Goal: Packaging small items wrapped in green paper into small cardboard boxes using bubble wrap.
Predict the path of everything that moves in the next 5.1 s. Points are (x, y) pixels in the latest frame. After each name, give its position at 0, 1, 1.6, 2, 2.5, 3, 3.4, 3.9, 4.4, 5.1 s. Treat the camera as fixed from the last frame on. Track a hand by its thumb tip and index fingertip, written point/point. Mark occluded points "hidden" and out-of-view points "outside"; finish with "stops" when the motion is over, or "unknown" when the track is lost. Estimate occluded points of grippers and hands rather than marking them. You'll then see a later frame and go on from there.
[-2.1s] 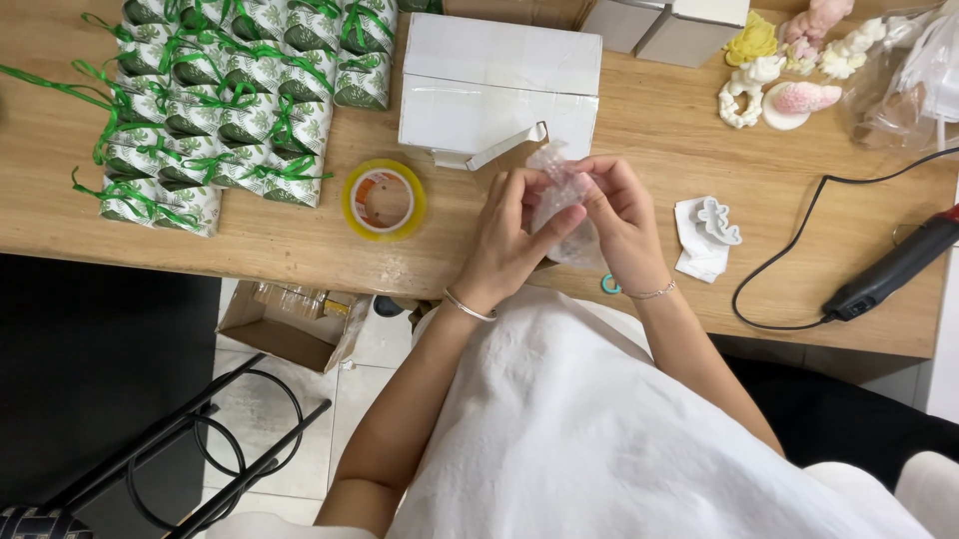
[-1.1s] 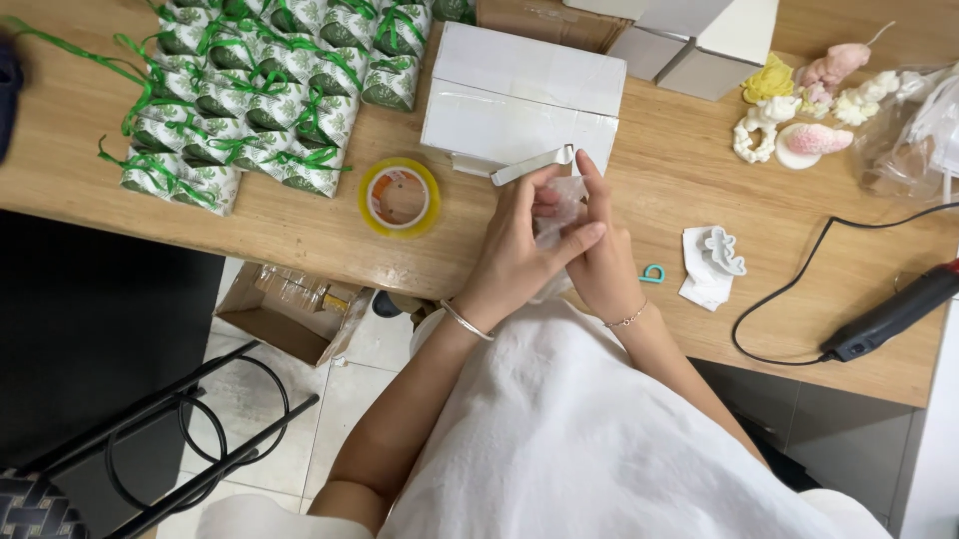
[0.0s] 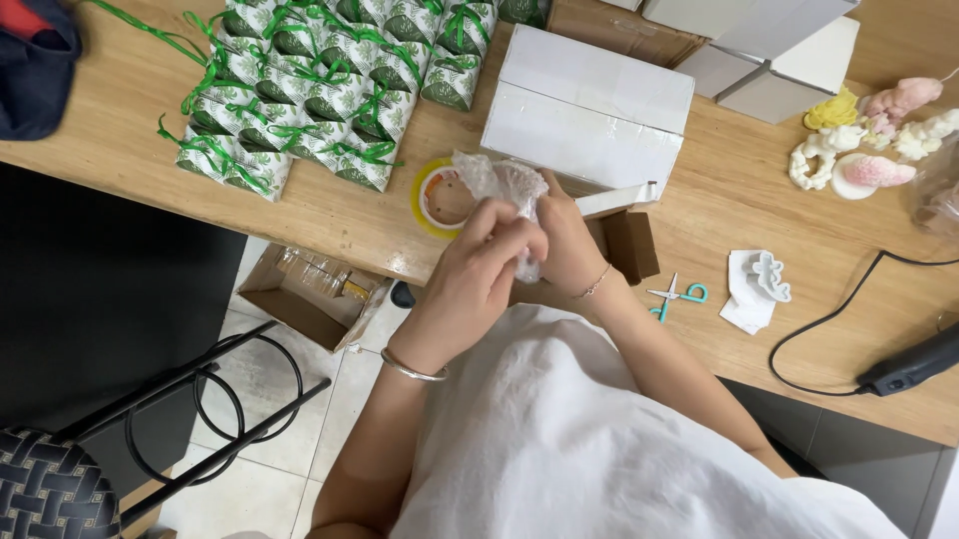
clear bubble wrap pouch: (506, 195) (427, 205) (437, 147) (497, 144) (570, 159) (608, 148) (619, 152) (644, 146) (677, 131) (681, 113)
green leaf-print gift box with ribbon: (451, 81) (436, 64) (487, 3) (563, 171) (602, 221) (622, 209) (630, 212) (653, 199) (676, 184) (683, 150)
left hand: (526, 252)/(526, 240) (388, 223)/(393, 192) (403, 173)/(404, 110) (479, 186)/(498, 112) (567, 247)/(578, 158) (572, 208)/(567, 153) (579, 185)/(573, 180) (603, 201)/(596, 195) (621, 207)/(620, 194) (617, 178)/(611, 165)
right hand: (520, 236)/(516, 216) (451, 72)/(446, 29) (524, 27)/outside (608, 178)/(582, 137) (643, 183)/(634, 183) (639, 192)/(668, 190) (596, 219)/(670, 192) (617, 211)/(695, 191) (627, 202)/(715, 190) (692, 157)/(689, 145)

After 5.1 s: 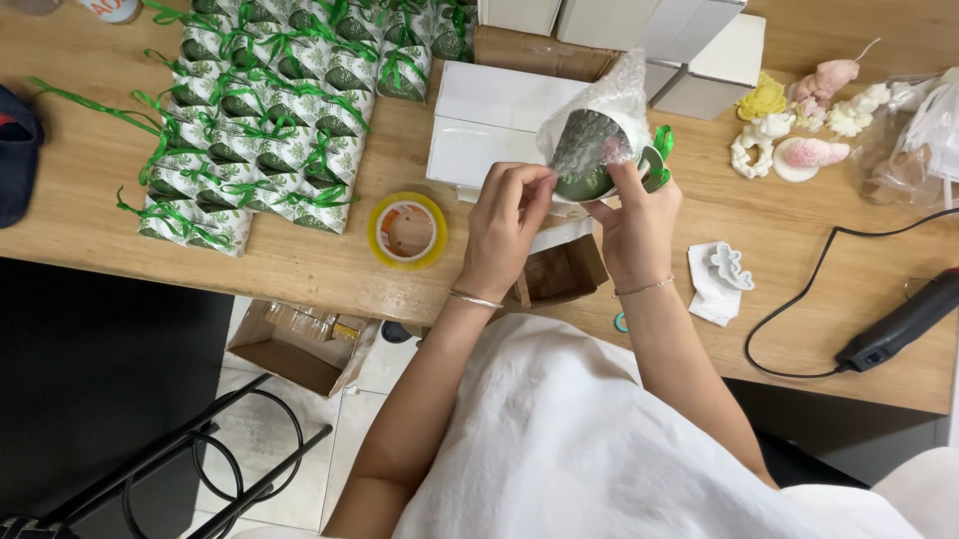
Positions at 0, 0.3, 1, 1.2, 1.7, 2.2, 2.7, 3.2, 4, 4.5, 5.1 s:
clear bubble wrap pouch: (599, 117) (610, 116) (586, 123) (606, 113) (587, 127) (525, 161) (516, 166) (549, 140) (568, 237) (546, 239) (562, 244)
green leaf-print gift box with ribbon: (602, 150) (614, 133) (593, 134) (607, 124) (590, 136) (525, 164) (516, 173) (550, 148) (569, 236) (546, 238) (563, 242)
small white cardboard box: (559, 268) (559, 268) (559, 268) (559, 268) (559, 268) (559, 268) (559, 268) (559, 268) (535, 239) (555, 237) (551, 246)
left hand: (552, 183)/(544, 172) (586, 207)/(579, 193) (525, 166)/(514, 145) (545, 182)/(536, 175) (528, 175)/(496, 124) (503, 161)/(508, 140) (538, 189)/(503, 151) (557, 166)/(517, 145) (534, 280)/(536, 219) (537, 281)/(538, 205) (510, 263)/(503, 252)
right hand: (618, 155)/(616, 145) (628, 117)/(621, 113) (611, 146)/(568, 147) (635, 137)/(590, 133) (570, 161)/(603, 144) (597, 172)/(620, 129) (572, 167)/(572, 154) (571, 194)/(595, 182) (597, 250)/(607, 245) (556, 248)/(555, 242) (604, 224)/(603, 215)

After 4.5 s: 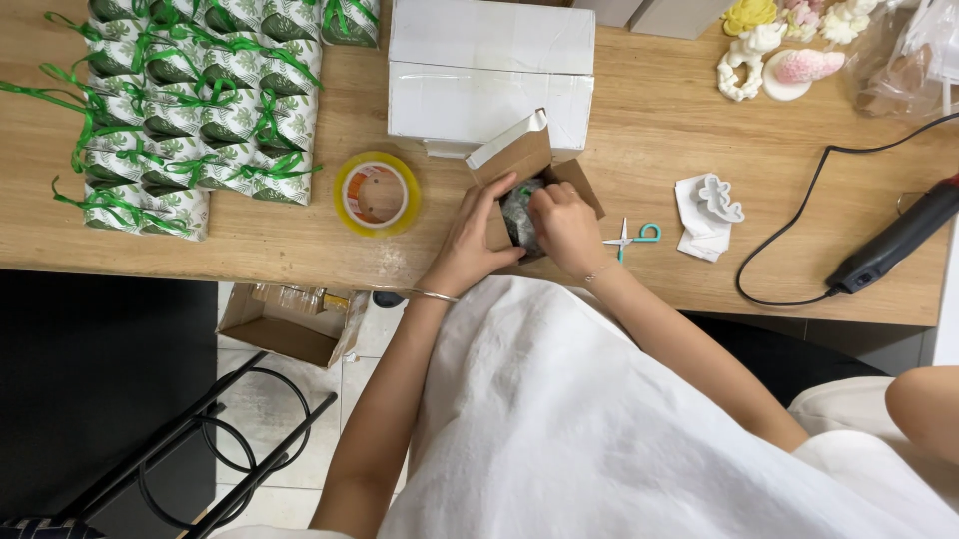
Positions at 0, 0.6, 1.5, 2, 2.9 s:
clear bubble wrap pouch: (523, 214) (539, 225) (539, 225) hidden hidden
left hand: (521, 254)/(514, 174) (490, 238)/(482, 228) (536, 249)/(525, 231) (531, 247)/(502, 227) (527, 237)/(503, 218)
right hand: (539, 215)/(536, 209) (586, 187)/(584, 177) (553, 221)/(541, 194) (550, 240)/(538, 222) (546, 250)/(535, 195)

